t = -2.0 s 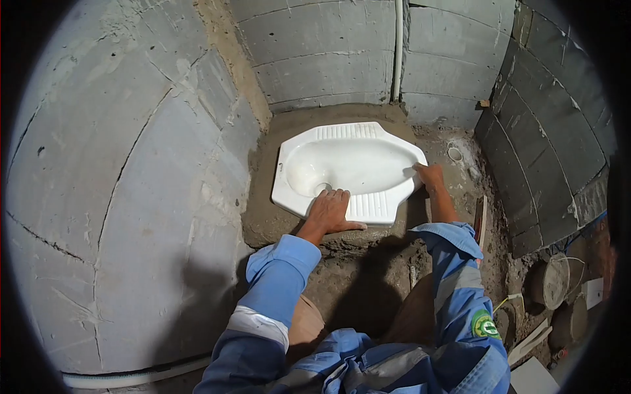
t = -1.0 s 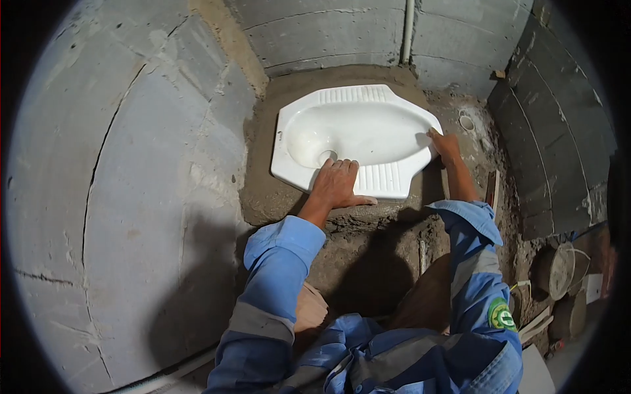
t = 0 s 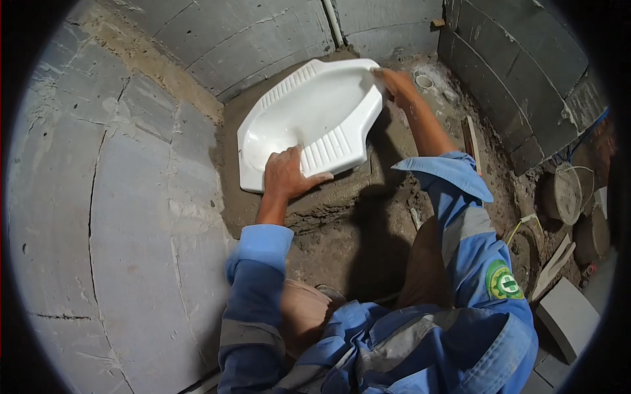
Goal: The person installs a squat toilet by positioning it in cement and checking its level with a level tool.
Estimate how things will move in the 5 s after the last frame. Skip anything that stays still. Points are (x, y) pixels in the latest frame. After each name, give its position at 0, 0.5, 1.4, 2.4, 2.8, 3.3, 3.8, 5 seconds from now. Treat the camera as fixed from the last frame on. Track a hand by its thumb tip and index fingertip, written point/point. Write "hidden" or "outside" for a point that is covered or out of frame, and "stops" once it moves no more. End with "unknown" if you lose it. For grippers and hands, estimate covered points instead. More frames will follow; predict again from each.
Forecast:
white ceramic squat toilet: (310, 122) (304, 110) (275, 95) (226, 110) (228, 104) (218, 115) (227, 108) (229, 108)
left hand: (330, 178)/(299, 150) (314, 174)/(282, 142) (252, 172)/(236, 145) (197, 37)/(178, 17) (198, 36)/(184, 21) (182, 38)/(172, 25) (208, 34)/(190, 15) (200, 29)/(190, 14)
right hand: (372, 72)/(377, 82) (359, 46)/(362, 53) (276, 22)/(280, 20) (331, 37)/(327, 34) (543, 221)/(542, 219) (513, 300)/(519, 307) (524, 312)/(526, 308) (501, 301)/(500, 301)

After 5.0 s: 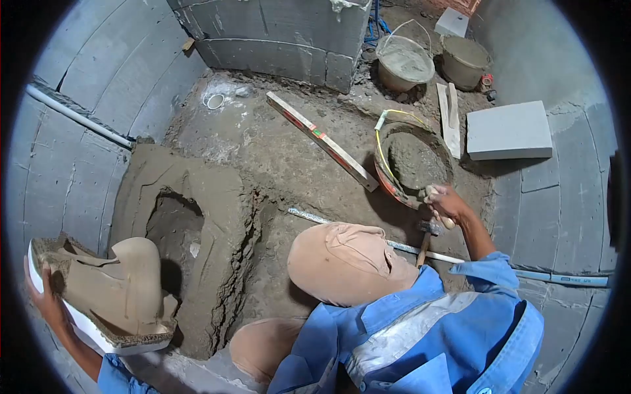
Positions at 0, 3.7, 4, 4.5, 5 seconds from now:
white ceramic squat toilet: (104, 294) hidden (118, 304) (106, 288) (107, 290)
wooden-handled trowel: (424, 182) hidden (306, 202) (445, 161) (427, 180)

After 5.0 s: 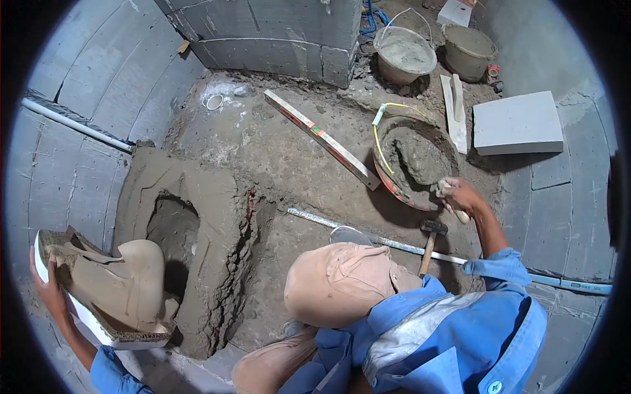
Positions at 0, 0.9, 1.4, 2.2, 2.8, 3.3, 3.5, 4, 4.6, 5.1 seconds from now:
white ceramic squat toilet: (107, 291) (112, 296) (114, 301) (115, 303) (119, 299) (114, 277) (115, 276) (116, 277) (116, 281) (112, 282)
wooden-handled trowel: (430, 177) (240, 228) (208, 250) (219, 286) (237, 231) (451, 156) (439, 163) (422, 170) (318, 186) (219, 187)
left hand: (46, 257)/(33, 245) (55, 249)/(42, 245) (55, 252)/(47, 250) (56, 253)/(47, 250) (59, 246)/(47, 241) (65, 227)/(50, 214) (62, 231)/(44, 221) (64, 231)/(46, 219) (71, 226)/(46, 219) (71, 229)/(48, 222)
right hand: (439, 192)/(439, 194) (267, 217)/(270, 215) (232, 235)/(217, 230) (231, 288)/(239, 286) (253, 240)/(261, 232) (461, 172)/(465, 163) (448, 164)/(452, 164) (428, 182)/(430, 187) (348, 197)/(359, 191) (250, 180)/(241, 173)

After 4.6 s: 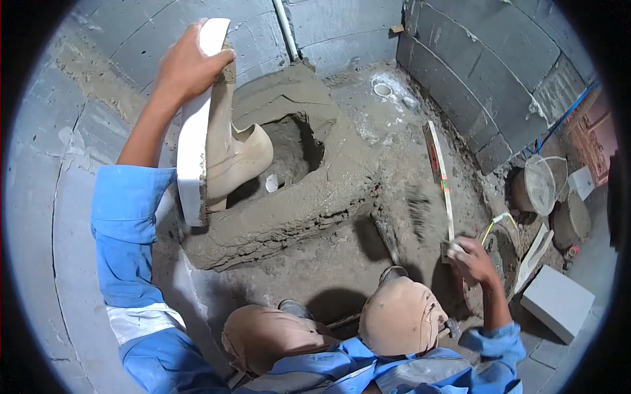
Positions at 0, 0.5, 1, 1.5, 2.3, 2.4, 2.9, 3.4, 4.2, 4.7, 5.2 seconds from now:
white ceramic squat toilet: (214, 138) (213, 135) (214, 140) (215, 137) (210, 131) (210, 130) (217, 131) (222, 134) (220, 139) (222, 134) (228, 133)
wooden-handled trowel: (436, 229) (374, 161) (369, 207) (413, 181) (492, 292) (485, 293) (488, 280) (445, 228) (382, 149) (365, 206) (488, 244)
left hand: (229, 51)/(202, 20) (231, 53)/(206, 23) (229, 52)/(206, 30) (232, 51)/(207, 21) (209, 53)/(199, 27) (213, 52)/(202, 24) (220, 52)/(206, 22) (246, 56)/(221, 22) (244, 61)/(222, 34) (251, 60)/(228, 25) (249, 58)/(232, 25)
right hand: (451, 255)/(456, 257) (402, 180)/(402, 169) (382, 216)/(380, 223) (422, 199)/(428, 203) (491, 300)/(496, 300) (484, 306)/(490, 304) (484, 295)/(480, 298) (446, 254)/(440, 253) (382, 163)/(381, 170) (374, 214)/(377, 220) (481, 266)/(483, 266)

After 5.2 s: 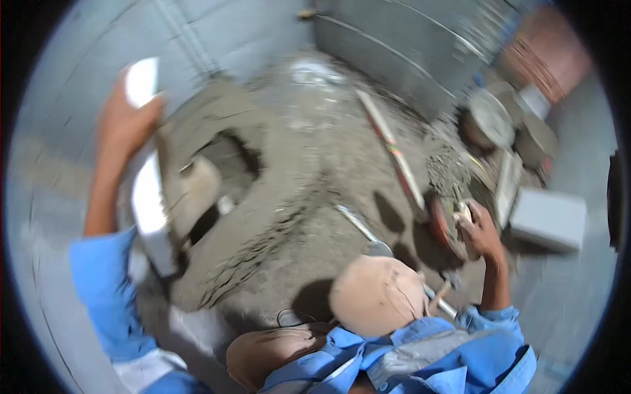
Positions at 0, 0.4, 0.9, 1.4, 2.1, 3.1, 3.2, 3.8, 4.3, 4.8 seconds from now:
white ceramic squat toilet: (160, 177) (157, 175) (163, 175) (163, 181) (163, 185) (169, 180) (169, 179) (175, 179) (191, 165) (204, 160)
wooden-handled trowel: (456, 193) (473, 226) (472, 228) (365, 174) (263, 112) (293, 149) (273, 130) (339, 178) (487, 222) (475, 239)
left hand: (154, 97)/(132, 68) (142, 96)/(123, 68) (153, 98)/(132, 67) (170, 100)/(140, 70) (167, 104)/(143, 77) (176, 103)/(151, 73) (179, 103)/(154, 73) (192, 99)/(172, 57) (234, 107)/(224, 75) (268, 117)/(256, 89)
right hand: (456, 217)/(458, 216) (473, 234)/(476, 237) (469, 245)/(467, 246) (382, 200)/(378, 201) (265, 120)/(273, 126) (305, 151)/(306, 160) (282, 132)/(285, 141) (356, 183)/(356, 192) (486, 242)/(486, 237) (478, 251)/(486, 245)

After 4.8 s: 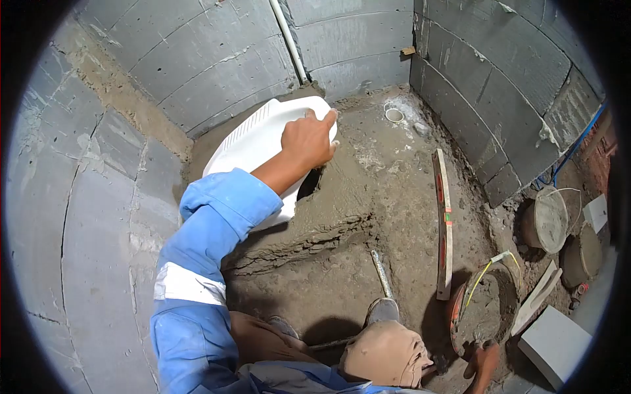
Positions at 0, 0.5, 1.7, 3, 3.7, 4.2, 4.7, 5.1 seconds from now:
white ceramic squat toilet: (264, 160) (271, 165) (270, 177) (275, 179) (269, 181) stops
left hand: (335, 145)/(333, 114) (351, 158)/(345, 135) (209, 171)/(199, 155) (231, 169)/(221, 148) (213, 188)/(200, 172) (240, 165)/(225, 140) (256, 154)/(238, 129) (257, 153)/(239, 126)
right hand: (478, 350)/(488, 348) (477, 349)/(487, 346) (461, 217)/(465, 210) (332, 125)/(339, 116) (332, 132)/(339, 120) (251, 95)/(263, 104) (237, 116)/(239, 123) (210, 89)/(218, 97)

